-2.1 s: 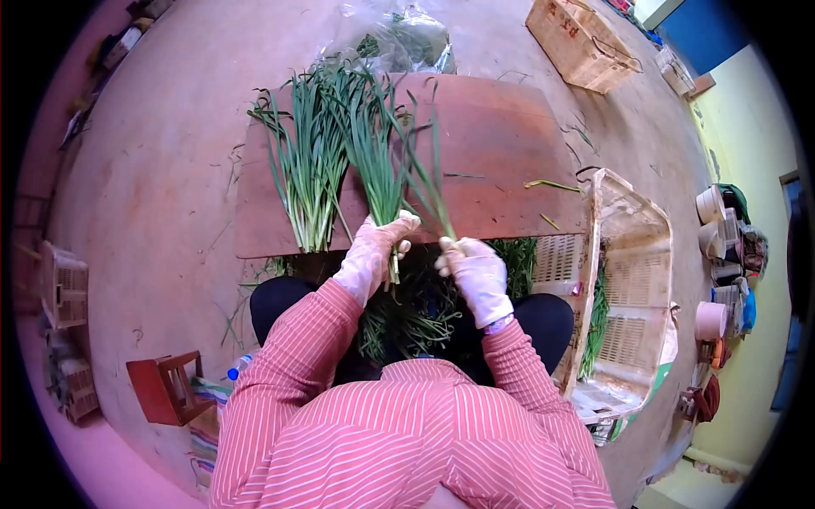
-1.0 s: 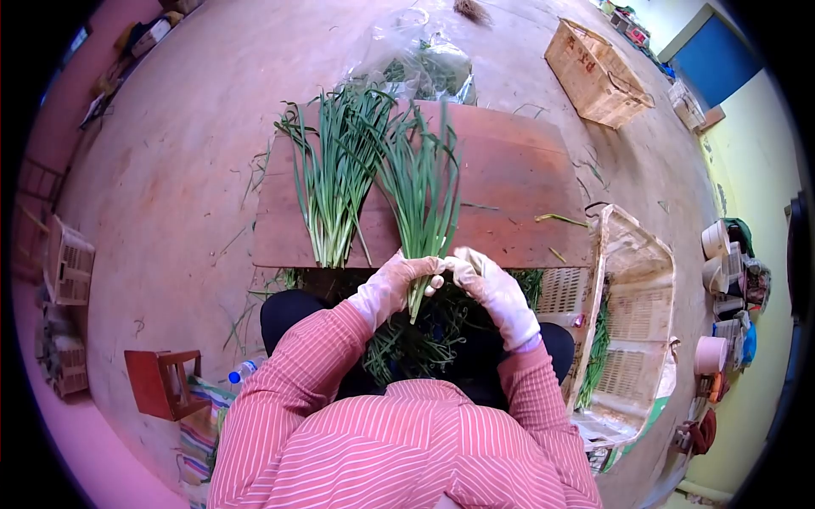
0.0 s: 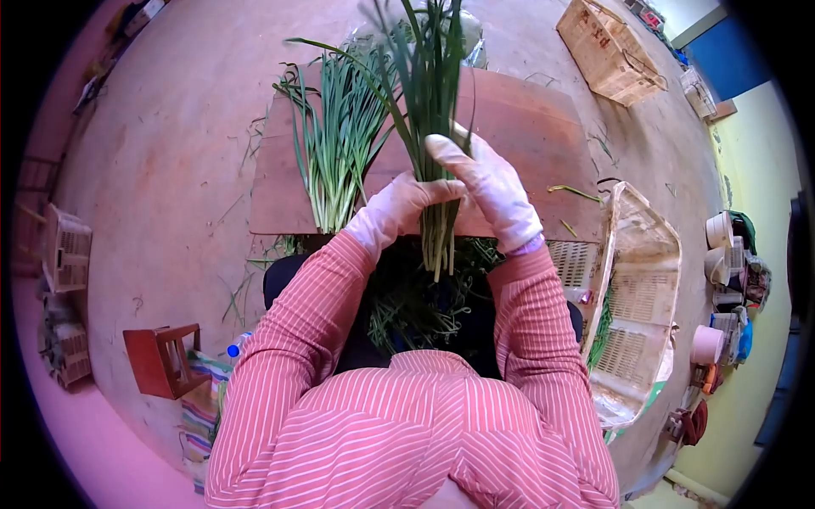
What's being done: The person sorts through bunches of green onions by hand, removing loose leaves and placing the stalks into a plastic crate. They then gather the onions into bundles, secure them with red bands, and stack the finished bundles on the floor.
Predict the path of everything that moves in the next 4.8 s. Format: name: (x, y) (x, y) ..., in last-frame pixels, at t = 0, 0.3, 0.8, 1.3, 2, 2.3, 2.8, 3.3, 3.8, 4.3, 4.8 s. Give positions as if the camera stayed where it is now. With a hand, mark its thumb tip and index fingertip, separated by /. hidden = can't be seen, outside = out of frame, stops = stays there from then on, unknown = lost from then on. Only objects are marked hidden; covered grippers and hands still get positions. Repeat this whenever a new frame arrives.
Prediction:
small bunch of green onions: (433, 127) (406, 142) (413, 157) (400, 149) (415, 150) (425, 164) (412, 164) (375, 95) (416, 115) (455, 114) (412, 143)
left hand: (454, 189)/(459, 185) (444, 171)/(453, 174) (451, 186)/(462, 188) (433, 160)/(444, 161) (454, 183)/(465, 184) (450, 195)/(450, 209) (450, 199)/(456, 188) (436, 151)/(435, 137) (467, 180)/(467, 175) (450, 177)/(448, 162) (457, 195)/(445, 199)
right hand: (438, 155)/(443, 144) (436, 236)/(427, 236) (461, 262)/(460, 276) (455, 247)/(442, 239) (456, 241)/(447, 234) (433, 259)/(426, 267) (460, 275)/(461, 272) (481, 283)/(487, 295) (432, 235)/(460, 196) (424, 197)/(425, 194) (430, 251)/(436, 259)

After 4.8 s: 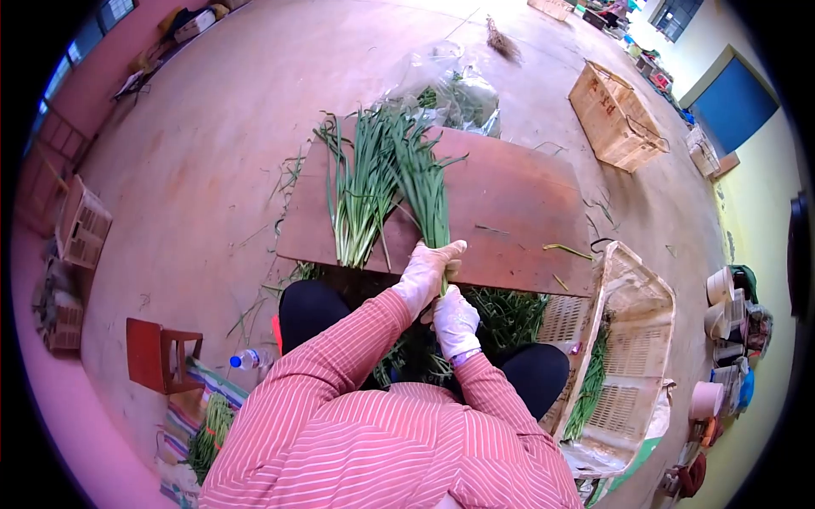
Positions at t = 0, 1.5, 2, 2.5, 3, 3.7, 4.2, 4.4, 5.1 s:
small bunch of green onions: (427, 197) (388, 179) hidden hidden hidden hidden hidden hidden hidden
large bundle of green onions: (588, 386) (588, 386) (588, 386) (588, 386) (588, 386) (588, 386) (583, 370) (579, 371) (572, 375)
cream plastic crate: (609, 359) (609, 359) (609, 359) (609, 359) (609, 359) (604, 382) (609, 371) (609, 374) (575, 376)
left hand: (460, 244)/(450, 247) (370, 181)/(329, 169) (356, 176)/(330, 169) (353, 175)/(327, 168) (404, 172)/(370, 147) (605, 357)/(592, 346) (602, 354)/(601, 350) (603, 357)/(601, 350) (573, 385)/(560, 365)
right hand: (433, 291)/(437, 299) (380, 238)/(387, 236) (379, 210)/(390, 198) (470, 159)/(465, 170) (560, 436)/(581, 432) (597, 412)/(597, 421) (589, 397)/(592, 410) (585, 395)/(587, 410) (556, 426)/(558, 406)

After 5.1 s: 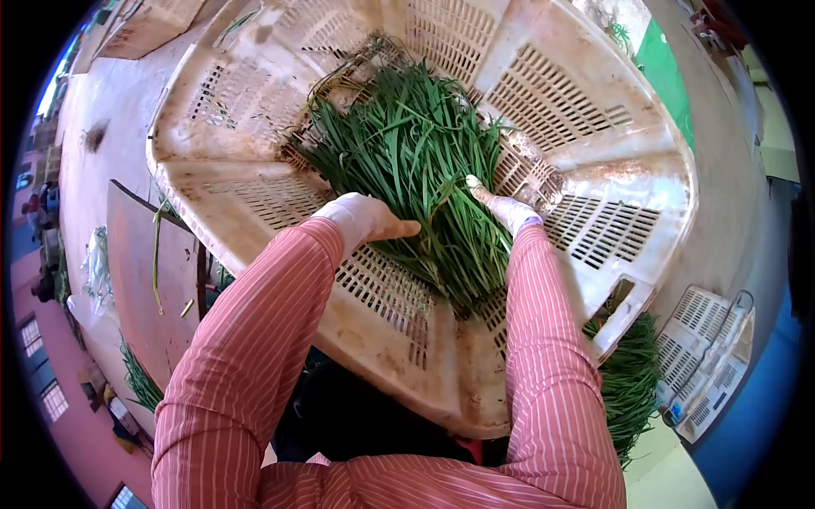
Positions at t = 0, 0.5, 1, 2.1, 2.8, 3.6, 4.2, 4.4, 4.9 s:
large bundle of green onions: (420, 185) (363, 216) (371, 217) (349, 193) (236, 194) (151, 342) (153, 344) (142, 350) (154, 321)
cream plastic crate: (427, 185) (427, 185) (427, 185) (427, 185) (427, 185) (427, 185) (427, 185) (427, 185) (410, 156)
left hand: (420, 228)/(379, 223) (391, 221)/(405, 211) unknown
right hand: (523, 214)/(490, 193) (432, 186)/(409, 202) (442, 233)/(451, 249) (425, 201)/(402, 216) (405, 277)/(371, 259) (135, 397)/(144, 337) (119, 358)/(135, 315) (112, 388)/(118, 340) (268, 404)/(252, 349)

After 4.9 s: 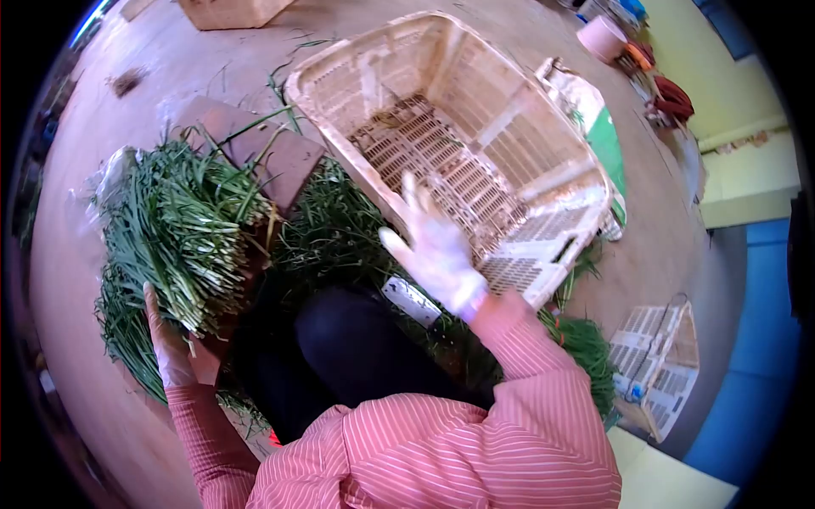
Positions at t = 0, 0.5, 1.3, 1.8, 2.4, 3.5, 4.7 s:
large bundle of green onions: (189, 229) (189, 229) (189, 229) (189, 229) (180, 230) (194, 196) (194, 196)
cream plastic crate: (452, 159) (460, 142) (474, 98) (451, 98) (442, 99) stops
left hand: (147, 286)/(167, 273) (168, 308)/(175, 295) (163, 344)/(163, 330) (153, 365)/(157, 350) (156, 293)/(163, 309) (137, 388)/(135, 371) (153, 388)/(147, 401)
right hand: (383, 237)/(414, 177) (485, 245)/(483, 213) (506, 176)/(510, 149) (429, 172)/(453, 120) (195, 239)/(215, 168) (222, 210)/(237, 157) (198, 389)/(206, 374)

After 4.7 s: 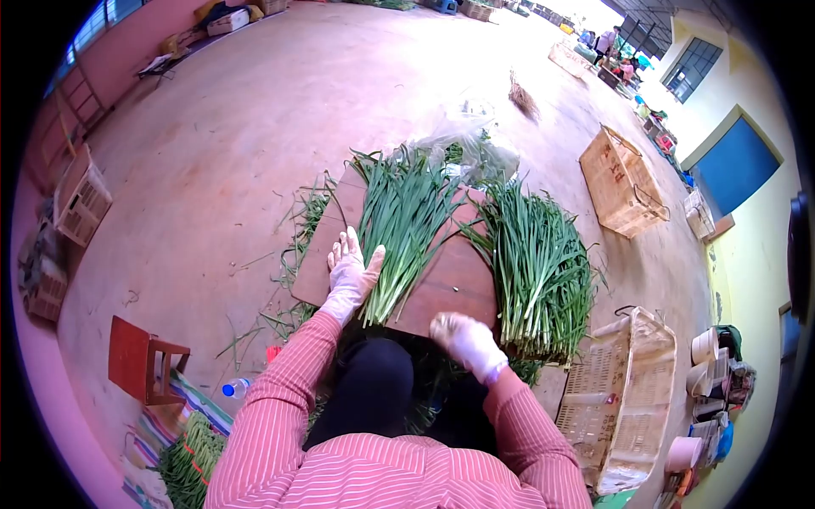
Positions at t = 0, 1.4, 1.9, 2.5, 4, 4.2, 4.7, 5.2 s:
single green onion stalk: hidden (539, 293) (486, 345) (502, 341) (488, 343) (482, 344) (487, 345) (491, 356)
left hand: (383, 250)/(346, 227) (396, 257)/(374, 225) (502, 353)/(488, 361) (513, 352)/(515, 359) (492, 358)/(495, 364) (495, 353)/(500, 365) (501, 370)/(503, 365) (503, 373)/(501, 377)
right hand: (435, 330)/(443, 333) (536, 316)/(528, 342) (484, 388)/(486, 405) (512, 413)/(504, 417) (511, 381)/(509, 370) (538, 389)/(532, 393) (490, 387)/(480, 387) (503, 395)/(487, 392)

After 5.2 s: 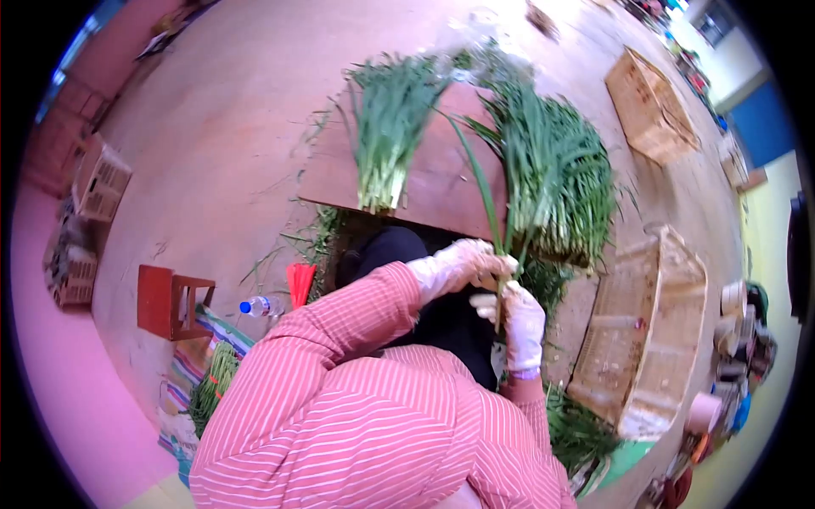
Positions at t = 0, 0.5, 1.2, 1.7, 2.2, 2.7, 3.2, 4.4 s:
single green onion stalk: (498, 242) (485, 223) (352, 104) (349, 123) hidden hidden hidden hidden
leafy handful of green onions: hidden hidden hidden hidden hidden (540, 167) (529, 160) (505, 150)
left hand: (512, 261)/(511, 268) (508, 250)/(509, 256) (368, 124)/(370, 123) (362, 143)/(335, 126) (392, 125)/(363, 111) (421, 139)/(407, 119) (516, 184)/(485, 177) (511, 183)/(509, 187)
right hand: (511, 286)/(495, 284) (538, 310)/(546, 309) (484, 273)/(476, 283) (494, 270)/(484, 281) (507, 255)/(502, 260) (529, 211)/(532, 241) (494, 213)/(524, 212) (485, 203)/(485, 208)

